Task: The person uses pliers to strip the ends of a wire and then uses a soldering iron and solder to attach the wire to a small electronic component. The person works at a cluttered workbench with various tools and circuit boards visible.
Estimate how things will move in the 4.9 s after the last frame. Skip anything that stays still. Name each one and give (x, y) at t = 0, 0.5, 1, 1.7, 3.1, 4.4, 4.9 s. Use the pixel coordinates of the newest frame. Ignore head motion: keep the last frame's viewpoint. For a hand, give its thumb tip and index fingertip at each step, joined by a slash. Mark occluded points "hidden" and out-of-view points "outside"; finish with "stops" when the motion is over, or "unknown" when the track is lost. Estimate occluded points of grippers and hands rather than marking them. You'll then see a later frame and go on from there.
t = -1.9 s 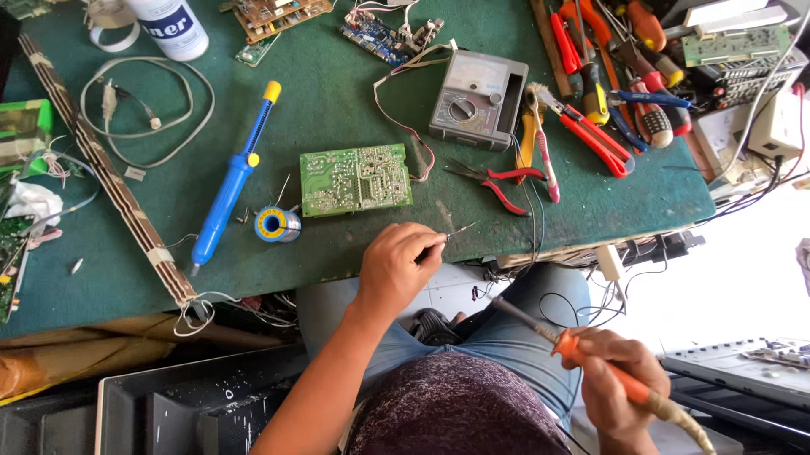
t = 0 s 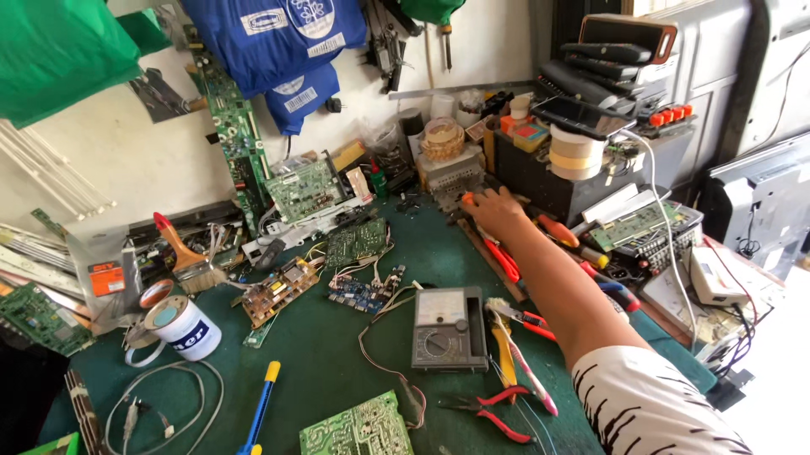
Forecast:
red-handled needle-nose pliers: (483, 407) (483, 407) (483, 407) (483, 407) outside outside outside
thin wire lead: hidden hidden hidden (442, 444) (412, 447) outside outside
right hand: (475, 220)/(468, 206) (749, 320)/(706, 271) (599, 409)/(564, 374) (452, 448)/(442, 427) outside outside outside

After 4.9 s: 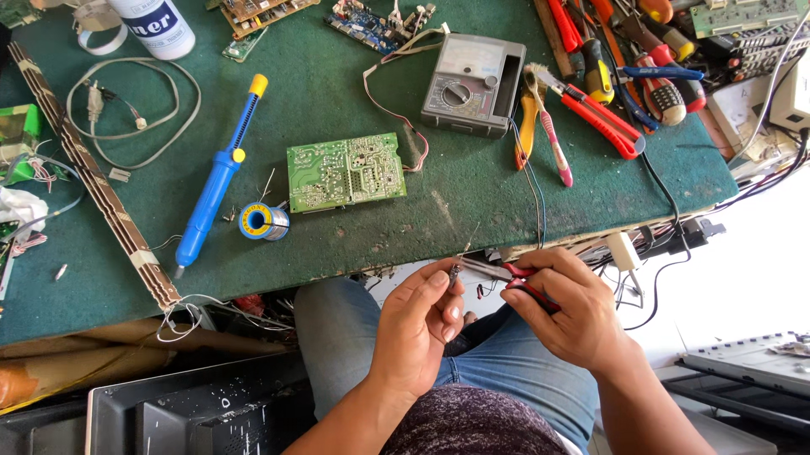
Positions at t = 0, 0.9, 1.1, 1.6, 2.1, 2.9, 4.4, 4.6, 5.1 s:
red-handled needle-nose pliers: (511, 274) (514, 277) (513, 277) (511, 282) (506, 279) (521, 283) stops
small grey capacitor: (453, 274) (458, 277) (458, 278) (460, 279) (458, 283) (471, 287) (477, 290) stops
left hand: (444, 278)/(457, 266) (449, 282)/(459, 268) (448, 282)/(457, 268) (453, 289)/(459, 274) (450, 289)/(456, 275) (461, 296)/(469, 276) (472, 302)/(478, 281) stops

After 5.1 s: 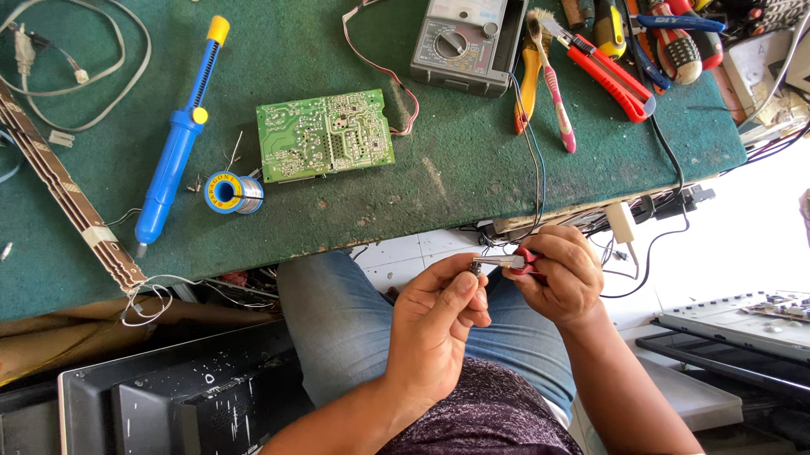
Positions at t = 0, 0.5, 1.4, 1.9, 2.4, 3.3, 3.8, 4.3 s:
red-handled needle-nose pliers: (521, 262) (528, 256) (547, 223) (599, 123) (616, 102) (587, 129) stops
blue-handled wire cutters: (654, 34) (654, 34) (654, 34) (654, 34) (654, 34) (665, 96) (543, 185) (528, 194)
small grey capacitor: (476, 269) (477, 265) (423, 240) (379, 188) (394, 177) (398, 173) (397, 181) (397, 187)
thin wire lead: hidden hidden hidden (403, 174) (416, 170) (424, 150) (413, 160) (407, 166)
left hand: (468, 282)/(474, 257) (472, 281)/(478, 255) (421, 257)/(413, 221) (377, 199)/(380, 177) (389, 189)/(393, 174) (412, 179)/(411, 162) unknown
right hand: (508, 274)/(534, 269) (520, 273)/(537, 265) (548, 229)/(553, 240) (581, 137)/(606, 133) (602, 97)/(615, 94) (679, 126)/(666, 131) (561, 188)/(536, 204) (544, 205)/(512, 219)

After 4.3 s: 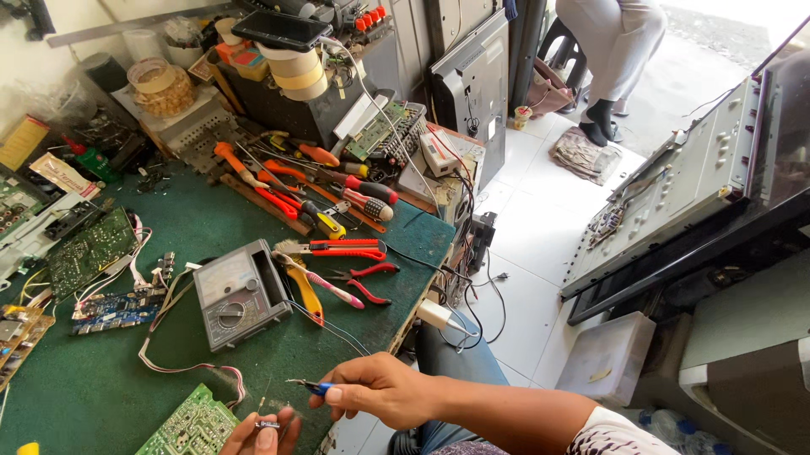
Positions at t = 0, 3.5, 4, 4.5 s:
blue-handled wire cutters: (320, 388) (364, 441) (369, 437) (369, 419)
small grey capacitor: (267, 425) hidden outside (285, 423)
thin wire lead: (263, 402) hidden hidden (288, 398)
right hand: (330, 392)/(328, 408) outside/(332, 423) outside/(333, 418) (375, 411)/(363, 415)

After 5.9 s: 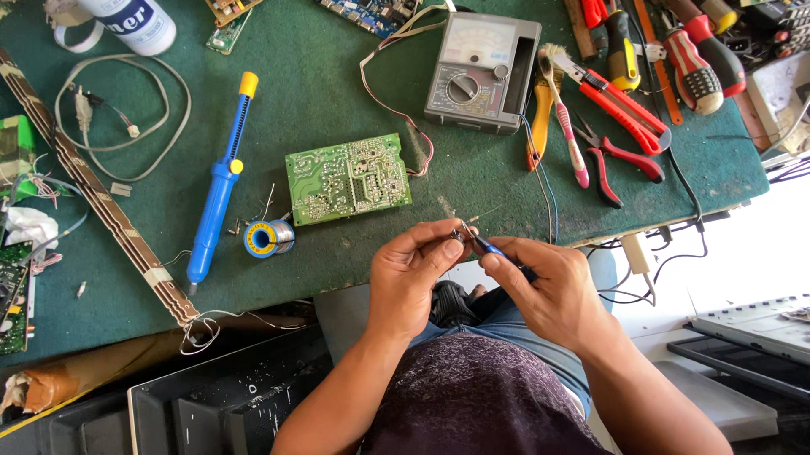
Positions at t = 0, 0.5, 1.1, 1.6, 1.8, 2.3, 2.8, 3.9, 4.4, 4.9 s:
small grey capacitor: (457, 235) (452, 234) (447, 232) (444, 232) (441, 238) (426, 245) (429, 246) (439, 245) (431, 242) (431, 240)
thin wire lead: (475, 219) (468, 215) (461, 212) (458, 211) (453, 212) (452, 218) (452, 224) (459, 224) hidden hidden
left hand: (460, 247)/(455, 222) (454, 244)/(449, 221) (448, 242)/(443, 219) (446, 245)/(438, 215) (435, 251)/(430, 207) (445, 251)/(455, 223) stops
right hand: (488, 258)/(494, 276) (483, 251)/(491, 270) (475, 247)/(489, 270) (476, 247)/(492, 264) (472, 247)/(493, 260) (476, 259)/(498, 266) (472, 255)/(492, 268) (479, 255)/(494, 266) (474, 254)/(498, 268) (474, 250)/(502, 262)

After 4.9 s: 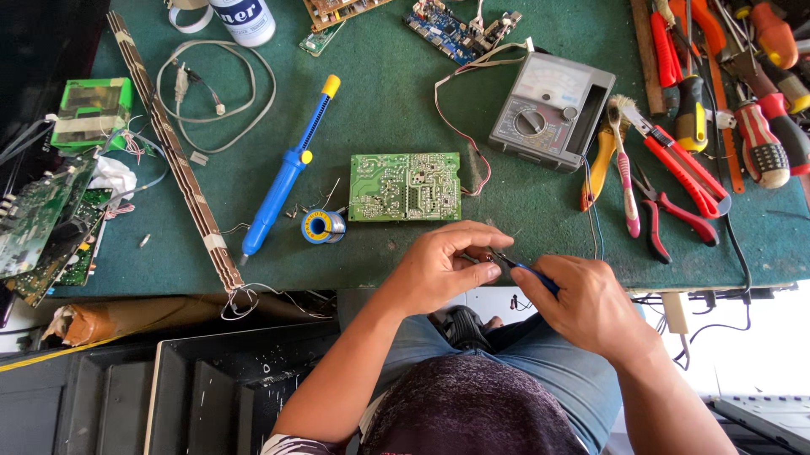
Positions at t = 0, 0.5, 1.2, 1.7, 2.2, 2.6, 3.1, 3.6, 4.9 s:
blue-handled wire cutters: (520, 268) (559, 252) (530, 205) stops
red utility knife: (682, 168) (682, 168) (679, 151) (682, 185) (523, 315) (528, 284) (527, 285) (521, 294) (515, 298)
small grey capacitor: (478, 257) (470, 244) (468, 228) stops
left hand: (498, 272)/(504, 241) (492, 256)/(503, 225) (420, 260)/(417, 242) (458, 296)/(460, 281) (467, 318)/(474, 296) (460, 317)/(468, 299) (458, 316)/(468, 297) (455, 316)/(463, 293) (462, 314)/(463, 288)
right hand: (520, 274)/(544, 292) (550, 263)/(578, 267) (624, 173)/(619, 169) (663, 213)/(689, 179) (518, 324)/(504, 300) (519, 300)/(506, 280) (521, 295)/(505, 277) (517, 297)/(502, 285) (511, 300)/(500, 294)

